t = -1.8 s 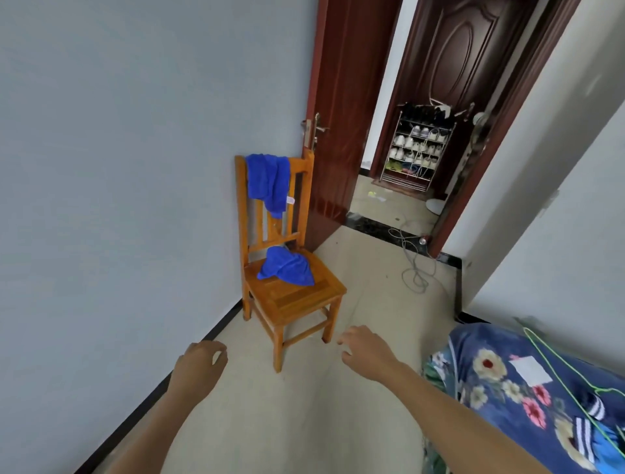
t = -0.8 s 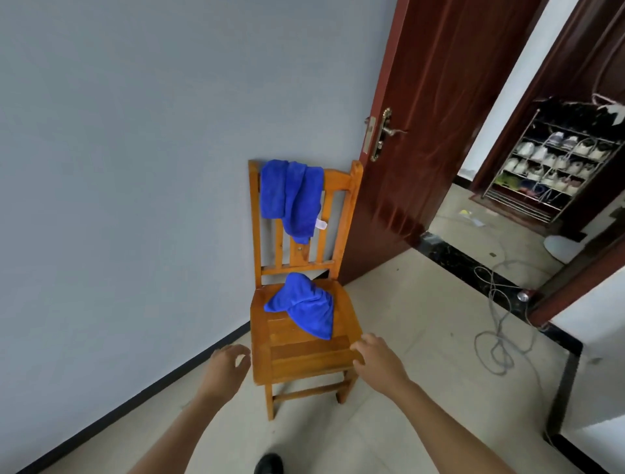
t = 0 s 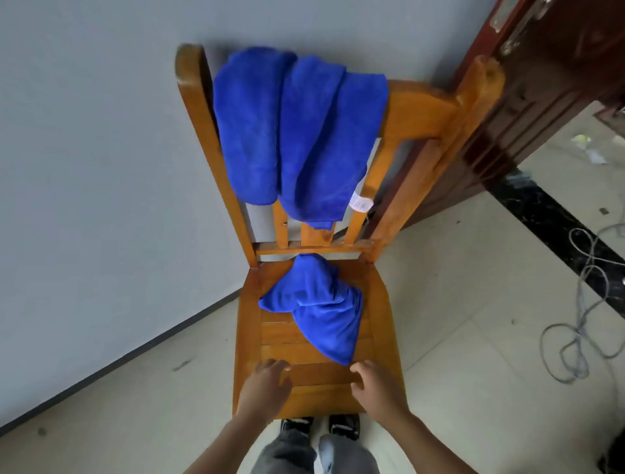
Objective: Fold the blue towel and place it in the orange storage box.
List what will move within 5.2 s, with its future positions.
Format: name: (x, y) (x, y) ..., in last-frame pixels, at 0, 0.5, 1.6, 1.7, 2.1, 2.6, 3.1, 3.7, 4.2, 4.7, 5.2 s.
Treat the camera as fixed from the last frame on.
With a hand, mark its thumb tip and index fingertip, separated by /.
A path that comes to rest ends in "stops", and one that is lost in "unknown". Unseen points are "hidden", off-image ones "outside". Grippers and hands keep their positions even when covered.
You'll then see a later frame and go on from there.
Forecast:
blue towel: (317, 305) (317, 305) (390, 311) (391, 312) (382, 328) (354, 324) (338, 277) (321, 334) (321, 335) (323, 338) (320, 347)
left hand: (287, 369)/(292, 355) (319, 361)/(319, 333) (345, 251)/(351, 261) (377, 277)/(371, 286) (372, 299)/(379, 302) (345, 303)/(352, 311) (253, 321)/(258, 329) (323, 368)/(322, 371) (262, 375)/(269, 361) (294, 390)/(289, 366) (270, 356)/(277, 353)
right hand: (351, 374)/(348, 359) (335, 390)/(338, 359) (404, 253)/(423, 263) (394, 251)/(409, 262) (372, 288)/(381, 287) (384, 281)/(387, 283) (383, 238)/(387, 237) (329, 366)/(318, 357) (388, 332)/(379, 318) (333, 358)/(330, 356) (359, 322)/(362, 313)

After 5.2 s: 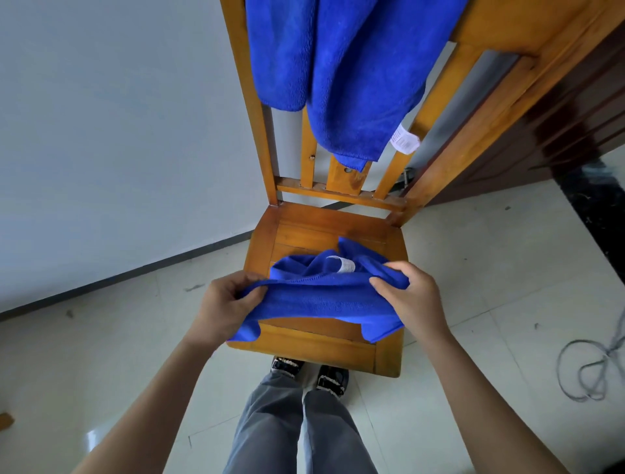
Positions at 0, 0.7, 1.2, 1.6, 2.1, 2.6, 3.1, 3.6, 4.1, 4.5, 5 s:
blue towel: (322, 293) (362, 248) (343, 194) (325, 276) (323, 272) (321, 273) (322, 257) (321, 257) (333, 301) (331, 286) (330, 288)
left hand: (266, 287)/(274, 286) (208, 229)/(216, 228) unknown
right hand: (371, 276)/(376, 268) (567, 141)/(558, 129) outside (461, 234)/(479, 259) (381, 287)/(401, 286) (381, 337)/(380, 331) (402, 281)/(397, 284) (376, 280)/(374, 292) (409, 319)/(397, 322) (365, 345)/(368, 335) (339, 346)/(347, 358)

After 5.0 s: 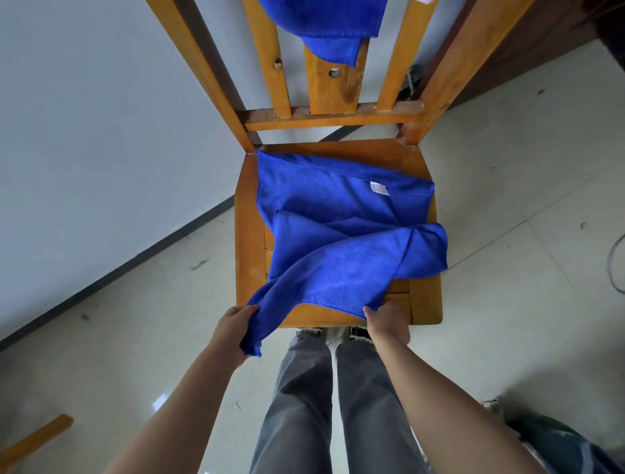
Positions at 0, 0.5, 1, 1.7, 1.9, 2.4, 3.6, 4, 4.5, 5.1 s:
blue towel: (342, 239) (343, 229) (345, 222) (344, 219) (343, 223) (347, 226) (353, 150) (317, 162) (326, 254) (326, 280)
left hand: (255, 311)/(259, 313) (227, 271)/(224, 260) (220, 232)/(229, 223) (274, 158)/(278, 162) (270, 170)/(275, 173) (276, 165)/(279, 167) outside (56, 113)/(17, 94) (209, 315)/(211, 316) (228, 274)/(228, 269)
right hand: (366, 303)/(377, 313) (442, 280)/(442, 276) (489, 251)/(476, 247) (410, 196)/(410, 200) (412, 224)/(416, 220) (419, 201)/(421, 199) outside outside (470, 254)/(468, 252) (416, 222)/(412, 218)

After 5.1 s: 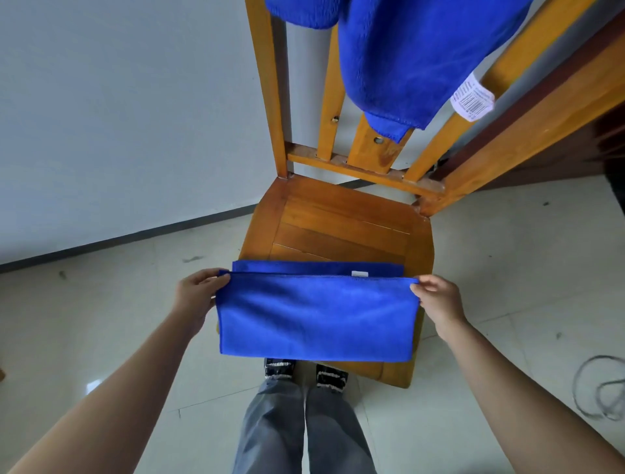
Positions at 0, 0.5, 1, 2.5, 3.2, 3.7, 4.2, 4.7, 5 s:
blue towel: (315, 313) (315, 312) (339, 301) (310, 300) (324, 307) (358, 212) (282, 189) outside hidden
left hand: (228, 279)/(230, 275) (238, 325)/(226, 321) (252, 328)/(246, 319) (287, 369)/(303, 316) (279, 363)/(286, 324) (260, 285)/(268, 231) unknown
right hand: (411, 285)/(409, 281) (389, 337)/(408, 327) (427, 322)/(427, 334) (342, 357)/(327, 329) (358, 366)/(337, 325) (504, 263)/(465, 235) unknown

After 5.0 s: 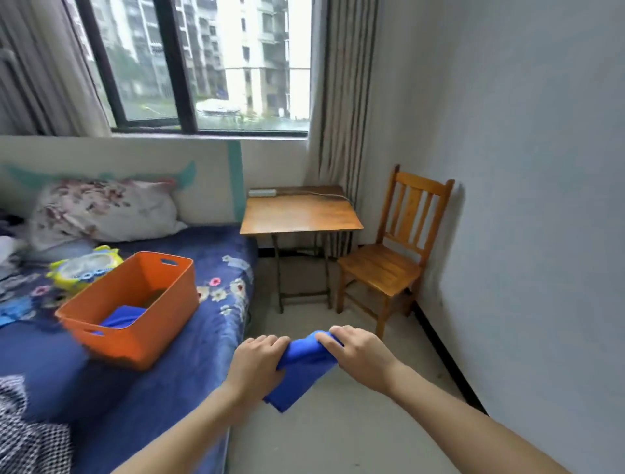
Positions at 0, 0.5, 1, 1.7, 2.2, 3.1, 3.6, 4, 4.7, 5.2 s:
blue towel: (301, 366) (228, 350) (223, 293) (156, 277) (144, 285) (171, 312) (171, 312) hidden hidden hidden
left hand: (271, 379)/(286, 355) (197, 345)/(204, 335) (207, 289)/(209, 273) (141, 270)/(135, 262) (157, 290)/(145, 280) (133, 295)/(131, 302) (114, 297)/(103, 305) (174, 326)/(175, 337) (462, 369)/(452, 368) (587, 434)/(566, 419)
right hand: (339, 346)/(321, 330) (252, 316)/(237, 304) (244, 263)/(232, 252) (171, 248)/(155, 240) (159, 254)/(152, 255) (164, 267)/(161, 272) (134, 268)/(123, 275) (149, 294)/(133, 307) (368, 390)/(385, 420) outside

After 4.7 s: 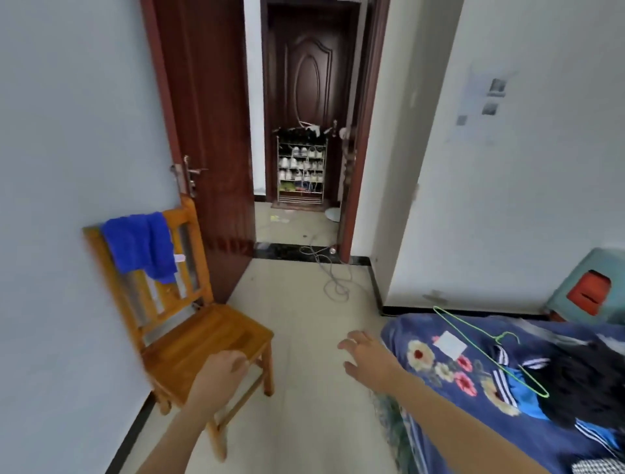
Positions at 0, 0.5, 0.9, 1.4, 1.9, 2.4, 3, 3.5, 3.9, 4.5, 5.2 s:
blue towel: (142, 244) (142, 244) (142, 244) (142, 244) (140, 245) (168, 256) (206, 264) (210, 253) (215, 278) (221, 259) (206, 270)
left hand: (245, 361)/(250, 370) (200, 311)/(205, 316) (181, 283)/(178, 280) (113, 259)/(101, 263) (125, 246)/(125, 246) (171, 281)/(177, 275) (182, 280)/(190, 276) (172, 231)/(184, 231) (170, 254)/(180, 250) (193, 249)/(197, 242) (180, 302)/(174, 302)
right hand: (343, 357)/(336, 337) (267, 273)/(258, 264) (227, 261)/(217, 256) (161, 234)/(154, 226) (136, 232)/(138, 217) (189, 239)/(181, 234) (202, 220)/(197, 219) (202, 232)/(199, 232) (199, 246)/(201, 248) (186, 230)/(195, 224) (186, 219)/(193, 220)

